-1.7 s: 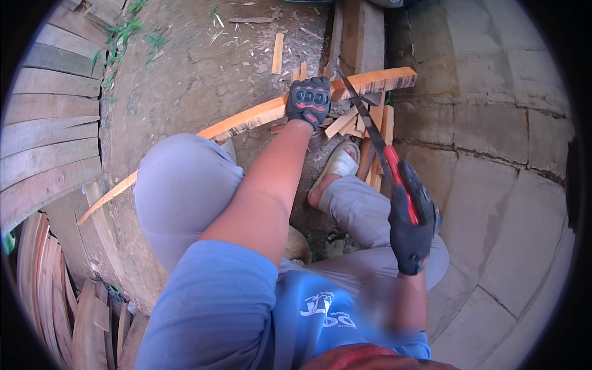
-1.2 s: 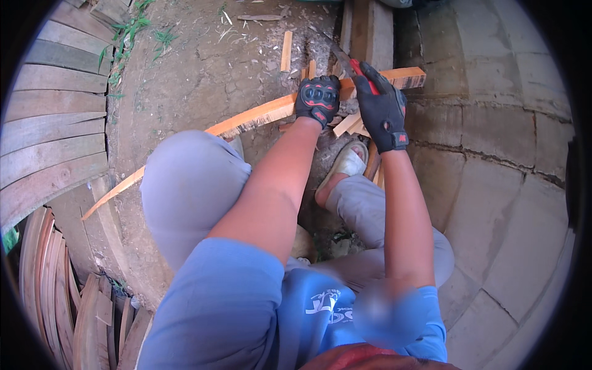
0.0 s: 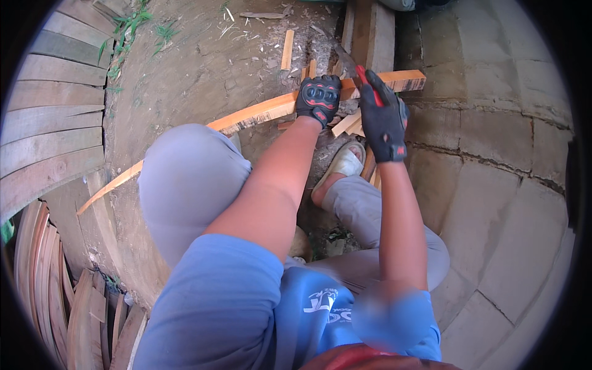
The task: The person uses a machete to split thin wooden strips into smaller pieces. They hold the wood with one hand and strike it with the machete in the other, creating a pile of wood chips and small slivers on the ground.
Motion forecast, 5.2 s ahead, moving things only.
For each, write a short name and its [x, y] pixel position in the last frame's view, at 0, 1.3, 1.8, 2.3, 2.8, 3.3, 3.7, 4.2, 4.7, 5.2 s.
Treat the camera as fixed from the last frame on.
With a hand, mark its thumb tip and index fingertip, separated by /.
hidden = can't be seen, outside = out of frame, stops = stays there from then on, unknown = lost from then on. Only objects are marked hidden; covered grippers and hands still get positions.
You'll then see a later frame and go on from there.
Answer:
red-handled curved hand saw: [353, 67] [409, 188] [406, 193] [408, 200] [410, 180] [377, 91] [354, 56] stops
long orange wooden strip: [266, 110] [272, 106] [265, 105] [287, 84] [261, 110] [270, 113] stops
left hand: [331, 93]/[331, 87] [326, 91]/[324, 82] [335, 94]/[320, 79] [339, 99]/[318, 70] [337, 103]/[328, 84] [341, 103]/[334, 88] [343, 101]/[338, 89] stops
right hand: [369, 87]/[371, 77] [418, 241]/[422, 221] [402, 240]/[411, 221] [402, 236]/[411, 220] [406, 228]/[419, 211] [394, 124]/[398, 111] [371, 69]/[375, 62] stops

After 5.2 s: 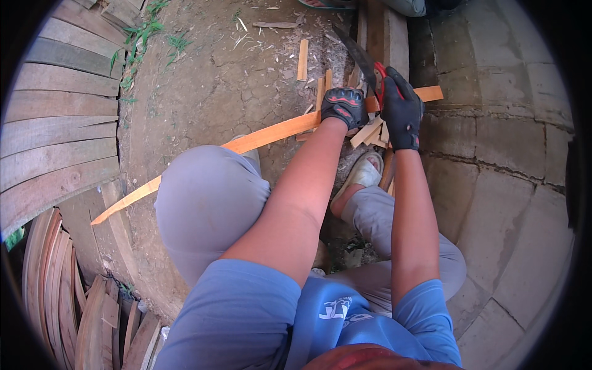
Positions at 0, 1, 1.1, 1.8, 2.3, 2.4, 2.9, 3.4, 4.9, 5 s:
red-handled curved hand saw: [370, 70] [420, 188] [420, 189] [427, 184] [433, 181] [462, 174] [379, 68] [371, 65] [428, 176] [429, 178]
right hand: [389, 79]/[390, 71] [434, 229]/[436, 212] [434, 232]/[437, 214] [442, 229]/[446, 209] [464, 236]/[469, 214] [487, 245]/[493, 219] [403, 85]/[405, 75] [390, 77]/[393, 69] [443, 225]/[445, 206] [443, 224]/[445, 205]

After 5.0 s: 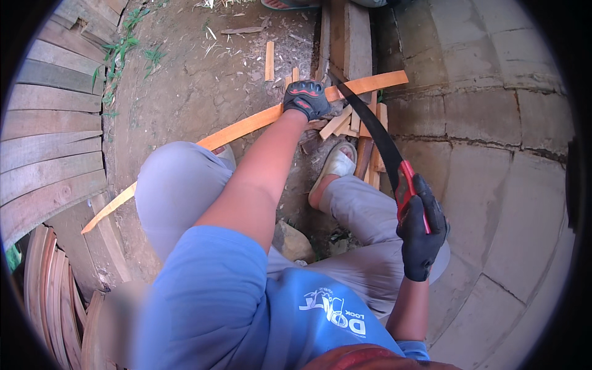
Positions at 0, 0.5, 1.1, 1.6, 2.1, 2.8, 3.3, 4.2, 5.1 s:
red-handled curved hand saw: [392, 155] [345, 87] [333, 65] [333, 64] [362, 81] [394, 162] [362, 118] [370, 138] [357, 111]
right hand: [412, 199]/[413, 181] [366, 107]/[364, 94] [353, 69]/[354, 59] [348, 75]/[351, 65] [394, 93]/[392, 81] [419, 206]/[423, 185] [385, 149]/[388, 134] [392, 171]/[396, 152] [378, 144]/[381, 126]

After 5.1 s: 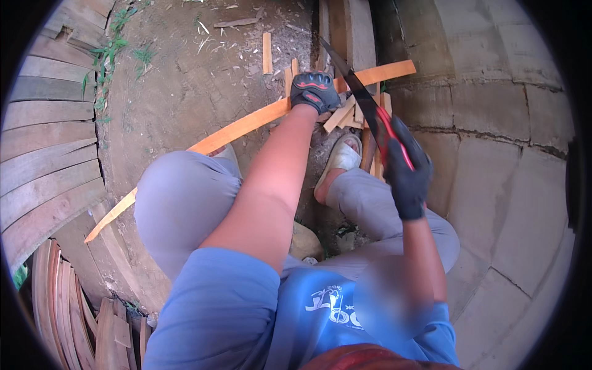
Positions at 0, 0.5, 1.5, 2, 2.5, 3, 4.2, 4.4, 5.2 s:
red-handled curved hand saw: [370, 107] [389, 136] [403, 179] [352, 58] [404, 179] [350, 57] [356, 65] [358, 62] [400, 147]
long orange wooden strip: [260, 117] [261, 114] [256, 115] [256, 118] [251, 114] [254, 115] [249, 111] [259, 108] [257, 104]
left hand: [334, 92]/[326, 85] [340, 93]/[325, 82] [334, 96]/[321, 82] [337, 92]/[325, 85] [334, 99]/[322, 83] [338, 98]/[326, 84] [333, 95]/[320, 80] [332, 90]/[318, 75] [331, 84]/[320, 73]
right hand: [393, 143]/[395, 124] [408, 175]/[411, 154] [411, 218]/[417, 195] [354, 76]/[354, 62] [416, 218]/[419, 197] [359, 75]/[362, 63] [376, 85]/[373, 73] [367, 82]/[366, 69] [419, 187]/[420, 167]

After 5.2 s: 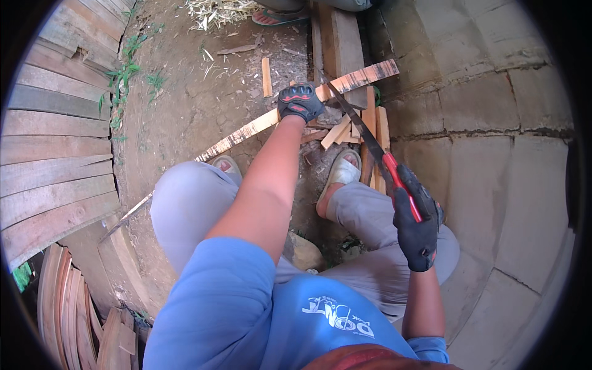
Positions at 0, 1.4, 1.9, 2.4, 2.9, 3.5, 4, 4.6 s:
red-handled curved hand saw: [377, 152] [316, 64] [385, 170] [318, 66] [384, 166] [320, 62] [364, 141] [333, 79]
right hand: [400, 188]/[401, 169] [329, 73]/[331, 63] [403, 208]/[406, 186] [328, 80]/[331, 72] [400, 209]/[402, 185] [320, 67]/[321, 62] [377, 176]/[380, 154] [346, 92]/[349, 82]

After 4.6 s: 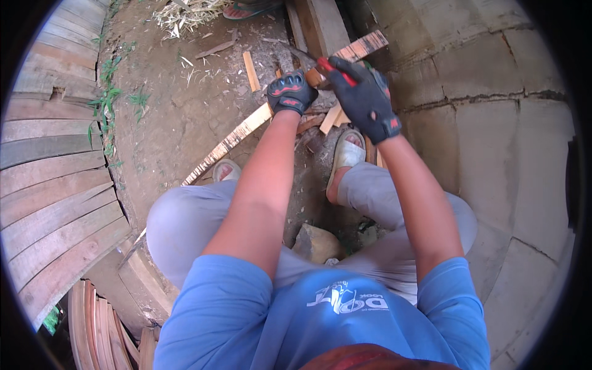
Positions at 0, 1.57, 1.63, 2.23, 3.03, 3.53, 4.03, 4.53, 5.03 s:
red-handled curved hand saw: [316, 61] [320, 70] [330, 78] [311, 59] [351, 106] [325, 77] [347, 89] [310, 62] [353, 97]
right hand: [333, 73]/[334, 61] [351, 97]/[348, 79] [362, 105]/[359, 87] [336, 79]/[334, 64] [383, 137]/[379, 118] [356, 98]/[353, 79] [384, 104]/[380, 86] [336, 77]/[333, 63] [394, 122]/[389, 101]

